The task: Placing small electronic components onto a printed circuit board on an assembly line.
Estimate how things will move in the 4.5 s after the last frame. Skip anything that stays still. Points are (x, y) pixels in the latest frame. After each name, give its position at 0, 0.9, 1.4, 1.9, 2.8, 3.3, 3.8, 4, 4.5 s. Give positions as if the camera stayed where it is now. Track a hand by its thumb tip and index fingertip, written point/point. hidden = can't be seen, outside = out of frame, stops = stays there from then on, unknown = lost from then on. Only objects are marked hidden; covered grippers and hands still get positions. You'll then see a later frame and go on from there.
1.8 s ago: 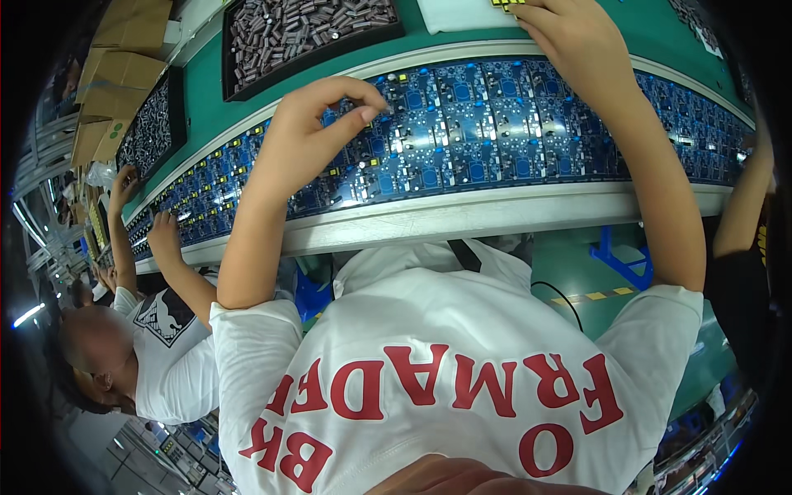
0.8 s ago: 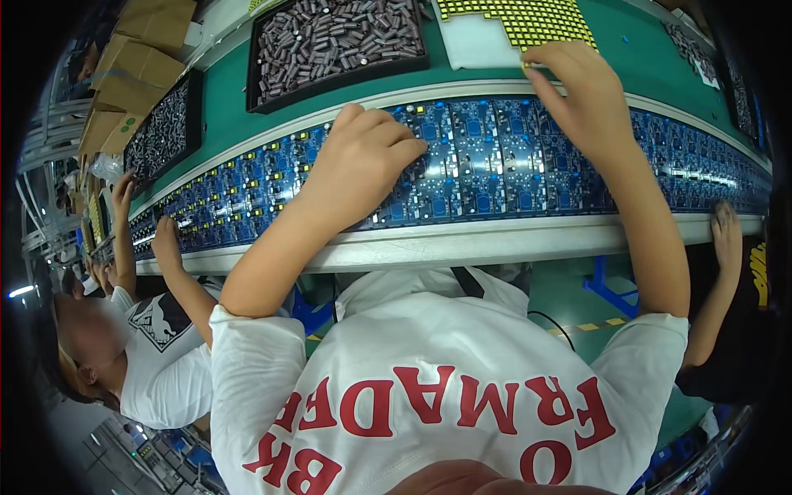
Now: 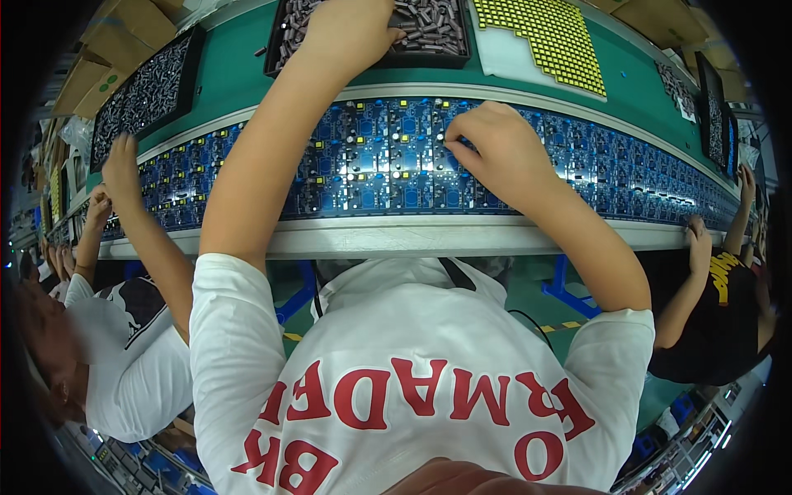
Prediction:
small yellow component: hidden hidden hidden hidden hidden hidden (524, 96) (484, 145) (446, 177)
left hand: (391, 28)/(384, 21) (391, 70)/(393, 56) (401, 175)/(413, 163) (393, 176)/(404, 168) (394, 175)/(411, 168) (395, 174)/(414, 169) (401, 184)/(423, 175) (421, 175)/(439, 164) (420, 31)/(416, 19)
right hand: (454, 143)/(458, 142) (549, 74)/(546, 52) (548, 79)/(546, 73) (547, 76)/(543, 69) (550, 76)/(548, 68) (554, 80)/(553, 72) (531, 110)/(533, 98) (493, 152)/(488, 135) (454, 184)/(449, 173)

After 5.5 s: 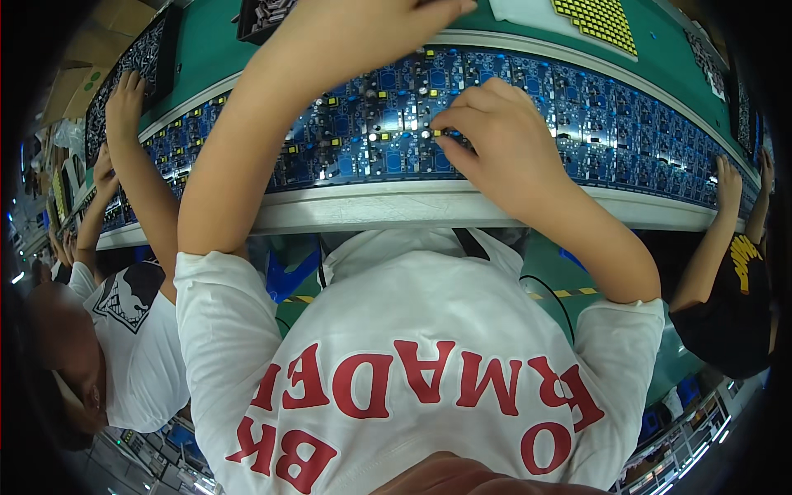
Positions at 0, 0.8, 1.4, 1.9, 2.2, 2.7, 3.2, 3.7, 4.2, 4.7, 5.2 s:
dark cylindrical capacitor: hidden (444, 46) (436, 49) (394, 40) (432, 46) (478, 56) (470, 51) (477, 48) (468, 48) (460, 49) (460, 49)
small yellow component: hidden hidden hidden hidden hidden hidden hidden hidden (493, 56) (471, 54) (468, 51)
left hand: (469, 2)/outside (446, 53)/(453, 42) (447, 54)/(455, 44) (433, 43)/(439, 43) (440, 60)/(452, 53) (449, 54)/(464, 41) (451, 47)/(457, 37) (456, 51)/(454, 39) outside outside (429, 11)/outside
right hand: (448, 139)/(443, 129) (444, 142)/(439, 131) (449, 145)/(445, 132) (450, 141)/(444, 127) (459, 165)/(458, 147) (523, 400)/(511, 397) (588, 22)/(589, 7) (581, 29)/(583, 26) (489, 66)/(491, 51) (477, 61)/(479, 54) (472, 58)/(474, 54)

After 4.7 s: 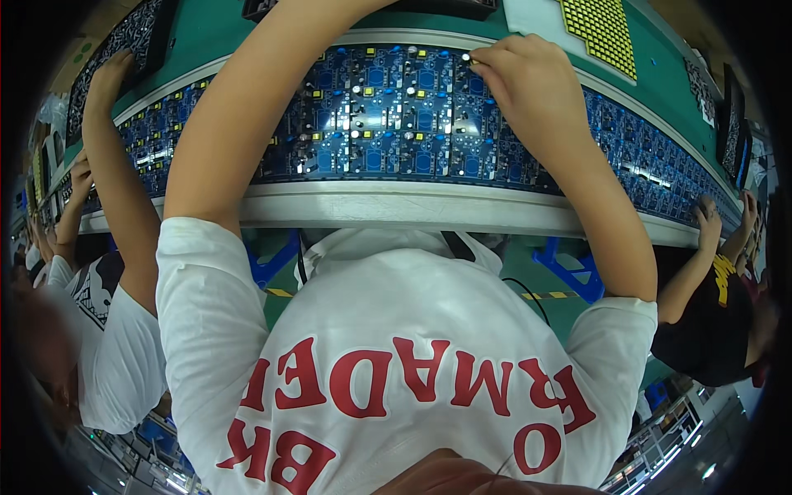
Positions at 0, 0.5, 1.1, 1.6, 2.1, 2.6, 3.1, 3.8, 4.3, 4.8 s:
dark cylindrical capacitor: hidden (454, 10) (462, 72) (476, 93) (481, 96) hidden hidden hidden hidden hidden
left hand: outside (440, 12)/(450, 2) (432, 68)/(444, 57) (439, 86)/(452, 78) (429, 87)/(456, 82) (417, 90)/(453, 86) (417, 91)/(452, 84) (421, 91)/(454, 83) (424, 87)/(451, 82) outside
right hand: (476, 67)/(477, 60) (471, 63)/(473, 59) (599, 61)/(601, 42) (598, 57)/(597, 45) (601, 58)/(604, 57) (597, 58)/(603, 55) (600, 57)/(607, 55) (596, 69)/(606, 63) (596, 77)/(604, 69) (490, 103)/(496, 95)

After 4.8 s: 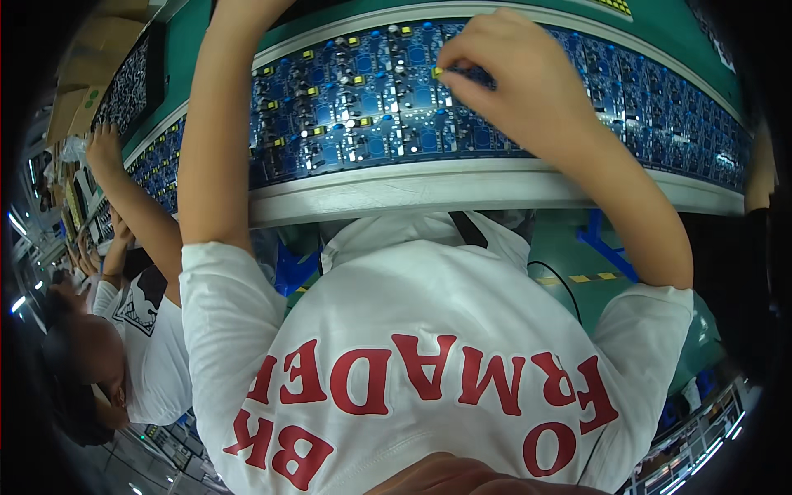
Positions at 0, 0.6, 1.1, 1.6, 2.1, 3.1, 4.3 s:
small yellow component: (438, 72) (406, 74) (418, 79) stops
dark cylindrical capacitor: hidden hidden (381, 81) (392, 122) (395, 117) (412, 127) (412, 127)
left hand: outside outside (361, 85)/(375, 68) (369, 126)/(378, 114) (372, 120)/(380, 109) outside outside
right hand: (442, 73)/(446, 63) (420, 77)/(424, 70) outside outside outside (445, 120)/(454, 110) (454, 130)/(449, 123)

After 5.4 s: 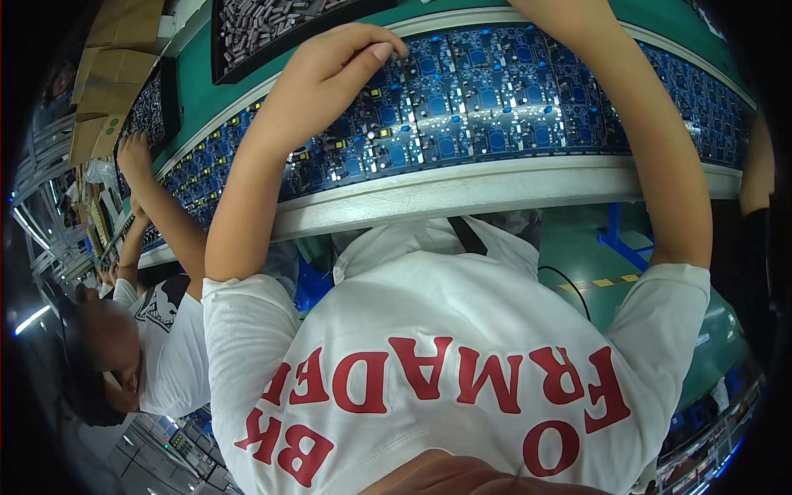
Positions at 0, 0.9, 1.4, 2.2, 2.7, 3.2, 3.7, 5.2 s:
dark cylindrical capacitor: hidden hidden hidden hidden hidden hidden (374, 29) (408, 79)
left hand: (384, 50)/(399, 45) (379, 47)/(386, 37) (388, 43)/(398, 27) (387, 51)/(415, 35) outside outside (362, 31)/(378, 23) (389, 80)/(405, 70)
right hand: outside outside outside outside (427, 41)/(435, 36) (425, 46)/(430, 40) outside outside

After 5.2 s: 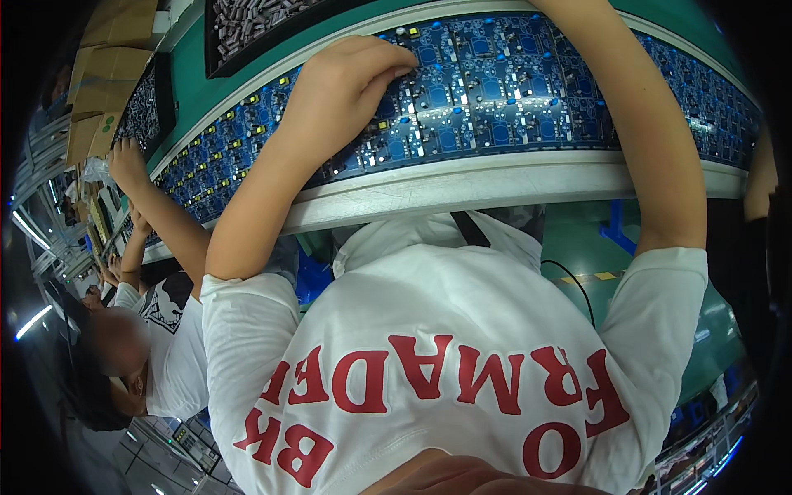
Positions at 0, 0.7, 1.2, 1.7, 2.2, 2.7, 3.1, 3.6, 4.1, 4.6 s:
dark cylindrical capacitor: hidden hidden hidden (395, 67) (423, 108) stops
left hand: (392, 70)/(409, 59) outside outside (371, 65)/(389, 51) (409, 115)/(417, 100) (409, 112)/(416, 98) (409, 115)/(420, 104) (408, 113)/(418, 101) (406, 109)/(412, 100) (405, 116)/(418, 106)
right hand: outside (440, 69)/(447, 60) (442, 66)/(447, 59) (445, 50)/(447, 37) outside stops

